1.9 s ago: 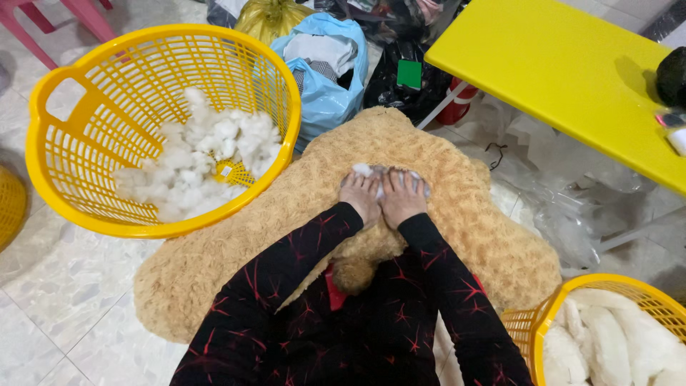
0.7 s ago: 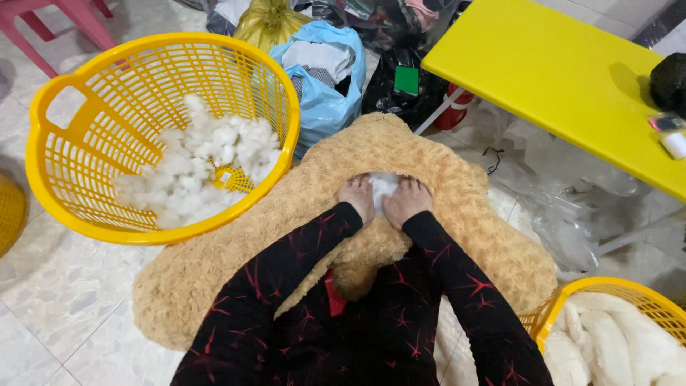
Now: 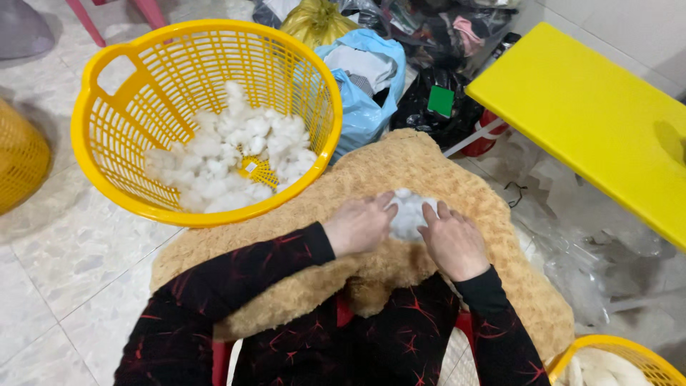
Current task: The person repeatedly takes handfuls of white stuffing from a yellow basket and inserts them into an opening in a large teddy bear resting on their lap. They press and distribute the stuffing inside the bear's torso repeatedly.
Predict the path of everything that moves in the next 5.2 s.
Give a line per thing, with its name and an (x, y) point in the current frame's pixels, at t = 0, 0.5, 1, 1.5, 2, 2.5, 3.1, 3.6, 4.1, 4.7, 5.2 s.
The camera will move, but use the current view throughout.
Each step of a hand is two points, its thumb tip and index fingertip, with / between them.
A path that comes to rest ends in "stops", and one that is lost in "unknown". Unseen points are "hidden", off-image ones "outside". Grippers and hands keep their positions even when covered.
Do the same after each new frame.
large tan teddy bear: (381, 241) (395, 230) stops
yellow plastic basket of loose stuffing: (209, 123) (222, 129) (218, 125) stops
handful of white stuffing: hidden hidden hidden (337, 148) (434, 202) (440, 217) (435, 216) (431, 213) (440, 213) (438, 207) (432, 204)
left hand: (381, 230)/(387, 207) (281, 149)/(282, 143) (281, 150)/(289, 142) (318, 148)/(326, 126) (405, 178)/(404, 176) (430, 204)/(433, 200) (429, 215)/(431, 208) (417, 198)/(416, 197) (431, 212)/(431, 203) (423, 188)/(422, 183) (418, 191)/(420, 184)
right hand: (423, 233)/(427, 209) (300, 177)/(302, 173) (304, 184)/(303, 179) (343, 169)/(352, 145) (464, 221)/(464, 216) (450, 227)/(457, 216) (444, 223)/(450, 206) (450, 222)/(451, 215) (452, 220)/(455, 217) (460, 221)/(457, 219) (458, 219)/(457, 220)

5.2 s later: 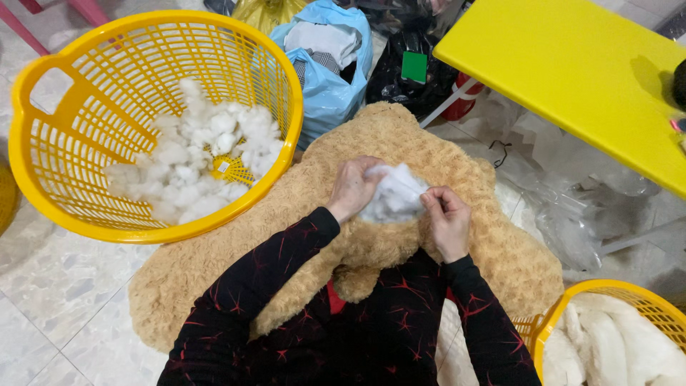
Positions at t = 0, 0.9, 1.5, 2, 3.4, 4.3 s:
handful of white stuffing: (399, 184) (414, 184) (390, 180) hidden hidden hidden
left hand: (382, 173)/(384, 165) (404, 203)/(402, 181) (374, 205)/(381, 186) (355, 233)/(350, 228) (256, 149)/(259, 135) (270, 173)/(261, 164)
right hand: (426, 196)/(425, 197) (415, 202)/(415, 195) (397, 223)/(395, 189) (376, 241)/(391, 239) (321, 199)/(313, 182) (247, 216)/(246, 207)

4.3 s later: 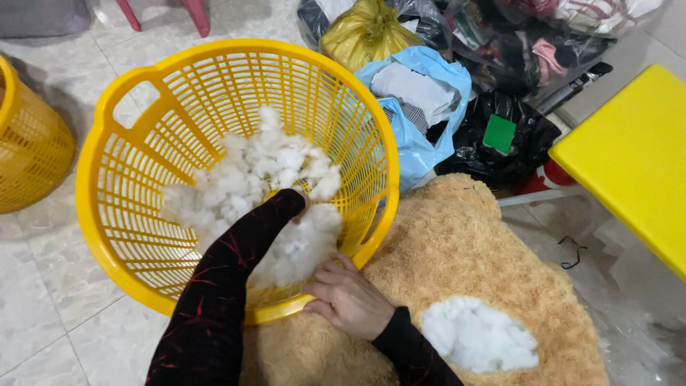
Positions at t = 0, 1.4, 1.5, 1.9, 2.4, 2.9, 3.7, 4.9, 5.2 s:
yellow plastic basket of loose stuffing: (238, 180) (239, 165) stops
handful of white stuffing: hidden (514, 330) (521, 336) (507, 326) (515, 317) (503, 329) (508, 319) (506, 322) (495, 314)
left hand: (319, 211)/(312, 196) (487, 334)/(520, 322) (482, 334)/(515, 322) (504, 357)/(514, 323) (453, 271)/(451, 268) (500, 337)/(506, 312) (464, 301)/(468, 287) (492, 372)/(524, 351) (466, 305)/(481, 303)
right hand: (307, 310)/(306, 295) (514, 344)/(527, 332) (513, 357)/(549, 329) (505, 325)/(511, 310) (549, 333)/(553, 323) (503, 330)/(512, 324) (524, 333)/(571, 316) (520, 354)/(524, 331) (495, 354)/(511, 326)

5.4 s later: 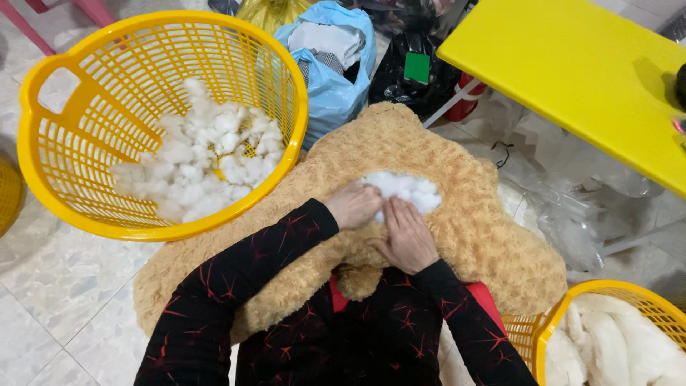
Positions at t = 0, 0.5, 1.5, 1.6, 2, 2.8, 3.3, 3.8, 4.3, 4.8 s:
left hand: (368, 206)/(369, 205) (357, 243)/(363, 235) (353, 234)/(356, 229) (354, 237)/(358, 228) (373, 219)/(377, 188) (384, 215)/(389, 187) (375, 212)/(381, 186) (362, 202)/(371, 186) (354, 236)/(351, 223) (359, 231)/(371, 209)
right hand: (372, 234)/(389, 203) (372, 241)/(383, 239) (370, 246)/(379, 230) (379, 248)/(384, 225) (384, 219)/(383, 186) (398, 213)/(409, 188) (408, 208)/(407, 186) (395, 219)/(400, 199) (367, 244)/(374, 222) (375, 235)/(388, 220)

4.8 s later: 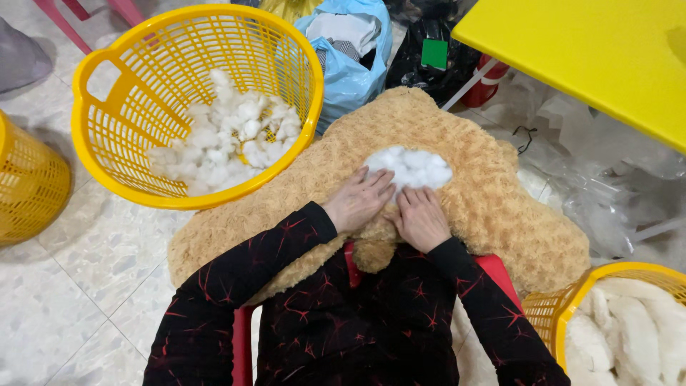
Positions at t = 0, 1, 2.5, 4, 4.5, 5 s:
yellow plastic basket of loose stuffing: (198, 107) (198, 107) (180, 69) (187, 96) stops
handful of white stuffing: hidden hidden hidden (412, 168) (397, 159) (415, 162)
left hand: (371, 211)/(384, 190) (390, 156)/(384, 117) (263, 144)/(265, 145) (401, 154)/(400, 148) (385, 144)/(391, 127) (402, 163)/(409, 155)
right hand: (387, 215)/(400, 200) (397, 158)/(410, 105) (268, 161)/(272, 156) (421, 177)/(422, 172) (414, 185)/(418, 166) (425, 173)/(434, 150)

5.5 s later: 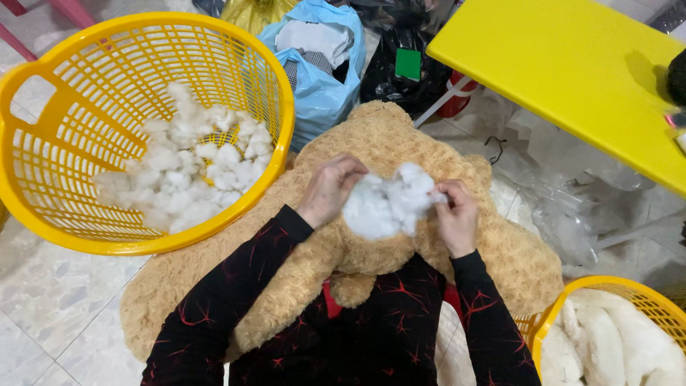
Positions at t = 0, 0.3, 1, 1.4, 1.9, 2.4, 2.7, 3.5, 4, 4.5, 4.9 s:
handful of white stuffing: (402, 192) (394, 198) (404, 194) (401, 197) (390, 194) (391, 196) (394, 192) (396, 202) (381, 195) hidden hidden
left hand: (361, 176)/(364, 169) (397, 215)/(397, 167) (363, 196)/(370, 190) (405, 210)/(401, 185) (359, 178)/(359, 170) (356, 195)/(360, 195) (357, 183)/(360, 184) (368, 225)/(377, 197) (370, 217)/(367, 190) (354, 226)/(369, 199) (361, 238)/(357, 233)
right hand: (436, 197)/(432, 193) (406, 202)/(407, 202) (441, 191)/(441, 188) (413, 202)/(413, 203) (429, 200)/(436, 194) (419, 205)/(418, 194) (429, 205)/(429, 187) (402, 222)/(419, 188) (385, 212)/(388, 193) (392, 234)/(404, 204) (385, 228)/(387, 226)

